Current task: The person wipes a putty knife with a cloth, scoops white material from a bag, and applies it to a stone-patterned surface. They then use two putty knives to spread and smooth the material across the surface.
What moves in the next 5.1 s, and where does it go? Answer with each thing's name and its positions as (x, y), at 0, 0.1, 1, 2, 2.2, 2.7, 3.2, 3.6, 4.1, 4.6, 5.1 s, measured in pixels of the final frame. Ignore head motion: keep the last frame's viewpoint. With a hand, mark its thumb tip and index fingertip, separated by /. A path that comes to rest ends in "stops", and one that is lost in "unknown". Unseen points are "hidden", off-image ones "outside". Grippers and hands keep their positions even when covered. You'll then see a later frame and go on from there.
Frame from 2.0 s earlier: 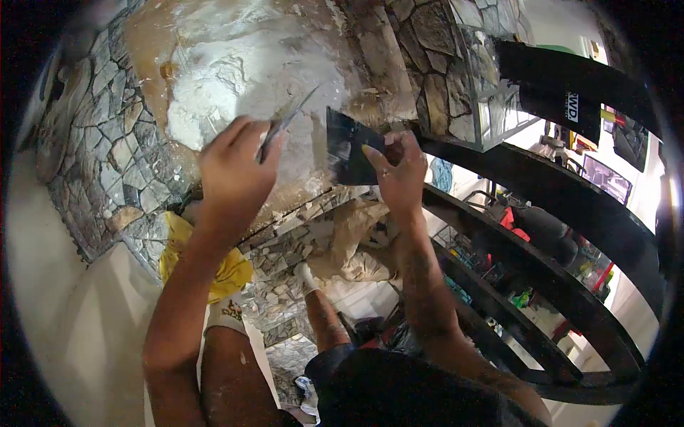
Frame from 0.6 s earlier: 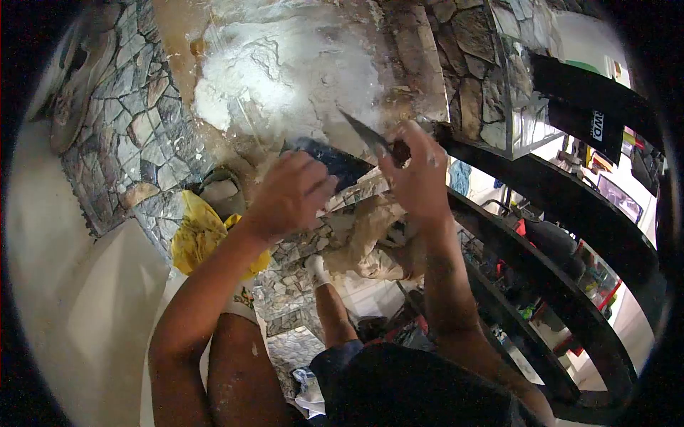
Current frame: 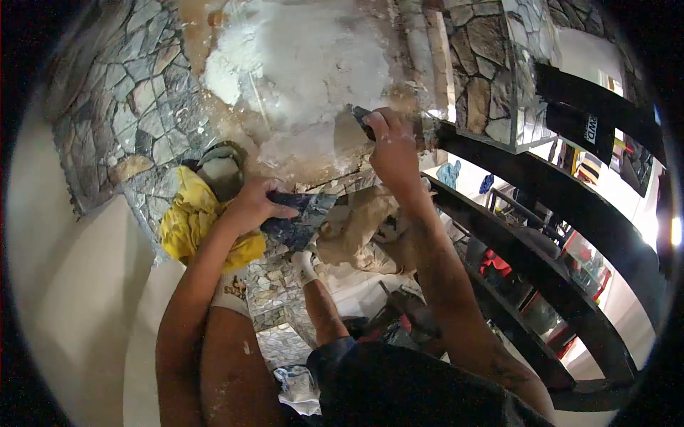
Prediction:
dark steel putty knife: (299, 217) (298, 219) (298, 218) (283, 222) (282, 223) (287, 223) (288, 225) (289, 227) (283, 225) (286, 227) (290, 227)
dark steel putty knife: (363, 121) (356, 120) (345, 106) (344, 93) (346, 97) (347, 93) (346, 84) (340, 86) (343, 82) (340, 75) (347, 72)
left hand: (294, 214)/(287, 197) (293, 218)/(287, 200) (284, 219)/(281, 199) stops
right hand: (380, 141)/(371, 118) (373, 140)/(363, 119) (370, 122)/(350, 102) (376, 109)/(356, 91) (377, 108)/(359, 92) (375, 107)/(354, 92) (375, 94)/(354, 82) (354, 97)/(349, 84) (363, 91)/(354, 75) (368, 83)/(344, 69) (373, 89)/(349, 73)

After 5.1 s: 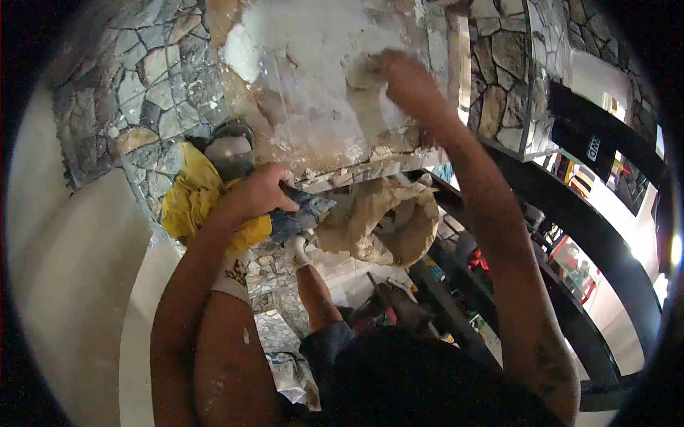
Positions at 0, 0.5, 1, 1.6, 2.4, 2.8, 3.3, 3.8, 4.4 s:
dark steel putty knife: (299, 212) (301, 212) (306, 198) (378, 100) (403, 99) (380, 73) (303, 135) (293, 173) (291, 168)
dark steel putty knife: (372, 64) (370, 74) (387, 87) (386, 126) (411, 115) (410, 117) (376, 110) (353, 103) (373, 85)
left hand: (293, 208)/(288, 185) (291, 209)/(287, 186) (302, 190)/(295, 171) (374, 104)/(359, 95) (398, 102)/(384, 87) (378, 73)/(368, 65) (296, 128)/(279, 119) (283, 157)/(272, 152) (284, 162)/(270, 152)
right hand: (396, 83)/(374, 65) (388, 92)/(375, 77) (400, 102)/(399, 91) (388, 116)/(394, 115) (402, 139)/(405, 126) (427, 138)/(432, 131) (397, 132)/(389, 115) (383, 125)/(368, 111) (393, 107)/(375, 90)

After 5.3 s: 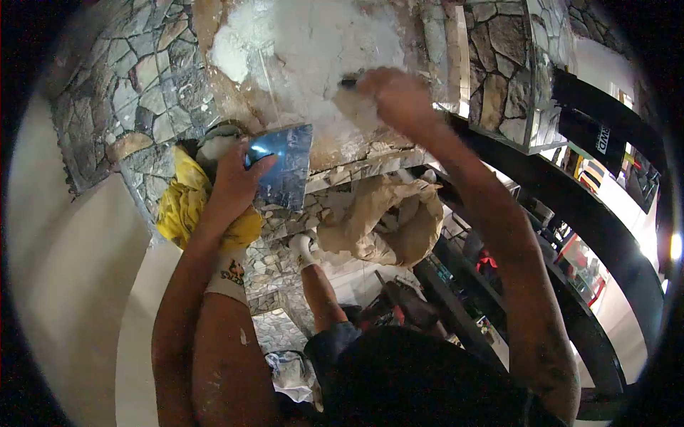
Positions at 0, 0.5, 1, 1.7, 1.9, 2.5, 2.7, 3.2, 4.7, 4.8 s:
dark steel putty knife: (282, 164) (283, 164) (282, 164) (305, 118) (338, 106) (311, 79) (312, 159) (299, 173) (370, 53) (358, 43)
dark steel putty knife: (351, 83) (358, 70) (362, 68) (404, 76) (393, 87) (393, 78) (365, 93) (363, 77) (388, 79) (383, 73)
left hand: (273, 157)/(255, 149) (270, 158)/(254, 147) (268, 161)/(255, 148) (313, 126)/(303, 107) (325, 139)/(331, 129) (306, 82)/(284, 75) (301, 143)/(287, 131) (290, 161)/(294, 152) (370, 66)/(353, 49) (354, 59)/(342, 42)
right hand: (381, 93)/(360, 83) (384, 86)/(364, 73) (387, 81)/(365, 69) (416, 86)/(411, 70) (401, 99)/(405, 88) (400, 102)/(401, 90) (382, 113)/(368, 99) (383, 95)/(358, 83) (394, 78)/(398, 78) (390, 80)/(395, 84)

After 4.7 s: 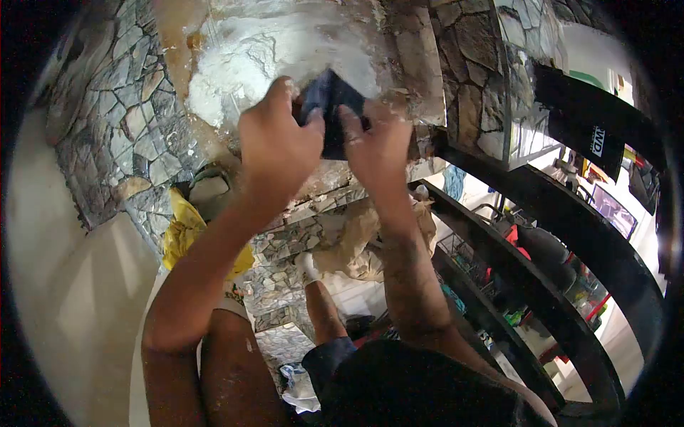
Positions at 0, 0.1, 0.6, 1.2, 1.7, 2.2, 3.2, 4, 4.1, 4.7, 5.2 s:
dark steel putty knife: (314, 96) (306, 84) (312, 127) (252, 128) (319, 80) (295, 90) (329, 117) (316, 123) (285, 120) (260, 112) (268, 122)
dark steel putty knife: (342, 115) (333, 113) (345, 139) (355, 115) (347, 110) (364, 125) (360, 101) (361, 118) (364, 116) (307, 151) (369, 82)
left hand: (316, 109)/(297, 96) (304, 103)/(290, 88) (315, 167)/(318, 161) (244, 137)/(237, 130) (305, 85)/(298, 75) (288, 100)/(267, 87) (314, 143)/(297, 138) (304, 152)/(286, 146) (284, 130)/(267, 128) (251, 105)/(244, 101) (258, 118)/(247, 115)
right hand: (347, 114)/(353, 112) (340, 119)/(348, 121) (387, 153)/(370, 141) (377, 132)/(374, 127) (371, 145)/(369, 140) (378, 127)/(391, 128) (359, 125)/(379, 113) (371, 129)/(386, 121) (377, 127)/(391, 119) (350, 193)/(338, 184) (388, 106)/(398, 80)

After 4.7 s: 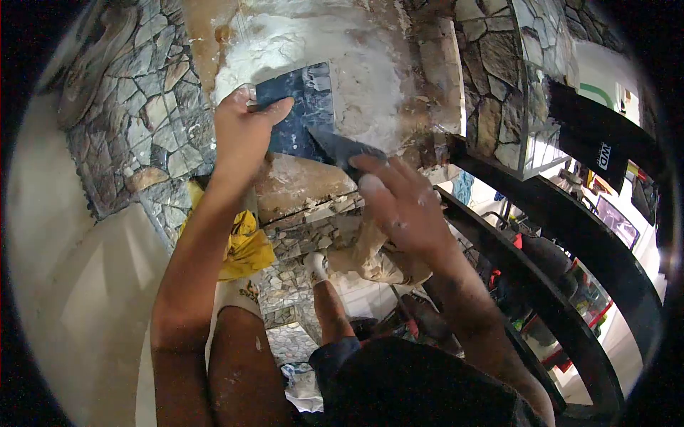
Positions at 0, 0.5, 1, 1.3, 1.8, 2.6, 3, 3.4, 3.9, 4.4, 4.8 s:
dark steel putty knife: (297, 110) (306, 121) (328, 126) (328, 129) (343, 153) (359, 99) (326, 83) (324, 126) (324, 138) (340, 98) (205, 108)
dark steel putty knife: (345, 152) (405, 91) (439, 156) (399, 167) (374, 112) (379, 115) (381, 129) (402, 138) (392, 120) (399, 123) (359, 172)
left hand: (289, 102)/(281, 98) (297, 116)/(285, 111) (294, 147)/(292, 140) (298, 158)/(308, 145) (324, 181)/(324, 176) (352, 127)/(338, 116) (315, 96)/(299, 82) (322, 160)/(325, 155) (315, 164)/(317, 161) (336, 105)/(321, 87) (182, 114)/(177, 120)
right hand: (383, 195)/(374, 185) (421, 115)/(432, 91) (459, 187)/(474, 185) (442, 208)/(445, 189) (404, 125)/(401, 108) (375, 133)/(392, 133) (396, 147)/(411, 143) (426, 163)/(434, 155) (421, 139)/(423, 134) (424, 156)/(423, 154) (368, 210)/(363, 196)

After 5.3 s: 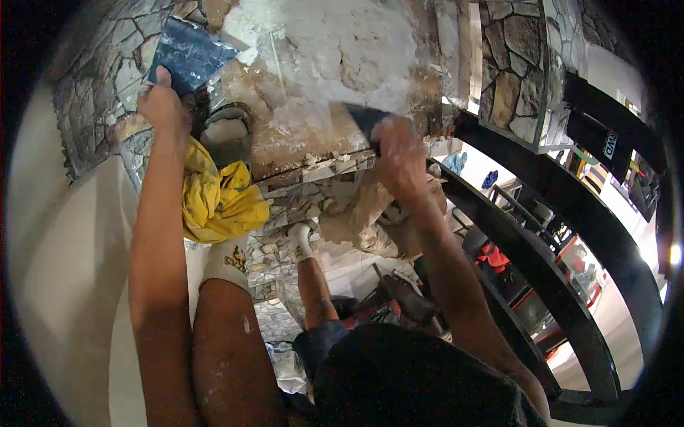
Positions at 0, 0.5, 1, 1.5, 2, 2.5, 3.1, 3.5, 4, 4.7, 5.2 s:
dark steel putty knife: (188, 56) (266, 122) (279, 134) (276, 129) (272, 127) (271, 126) (254, 115) (259, 118) (262, 114) (416, 25) (407, 14)
dark steel putty knife: (369, 121) (345, 96) (371, 57) (361, 119) (347, 67) (363, 58) (347, 96) (367, 43) (385, 53) (427, 48) (418, 51)
left hand: (165, 69)/(164, 74) (239, 114)/(239, 122) (256, 122)/(254, 117) (252, 118)/(248, 112) (247, 118)/(242, 114) (248, 117)/(245, 112) (224, 112)/(229, 113) (231, 113)/(235, 108) (239, 108)/(239, 105) (406, 35)/(391, 18) (392, 17)/(383, 10)
right hand: (384, 145)/(379, 123) (360, 109)/(353, 98) (400, 43)/(390, 36) (350, 141)/(346, 126) (356, 76)/(357, 67) (394, 55)/(392, 47) (326, 112)/(323, 109) (389, 27)/(383, 19) (402, 56)/(409, 44) (416, 85)/(415, 75) (428, 93)/(429, 81)

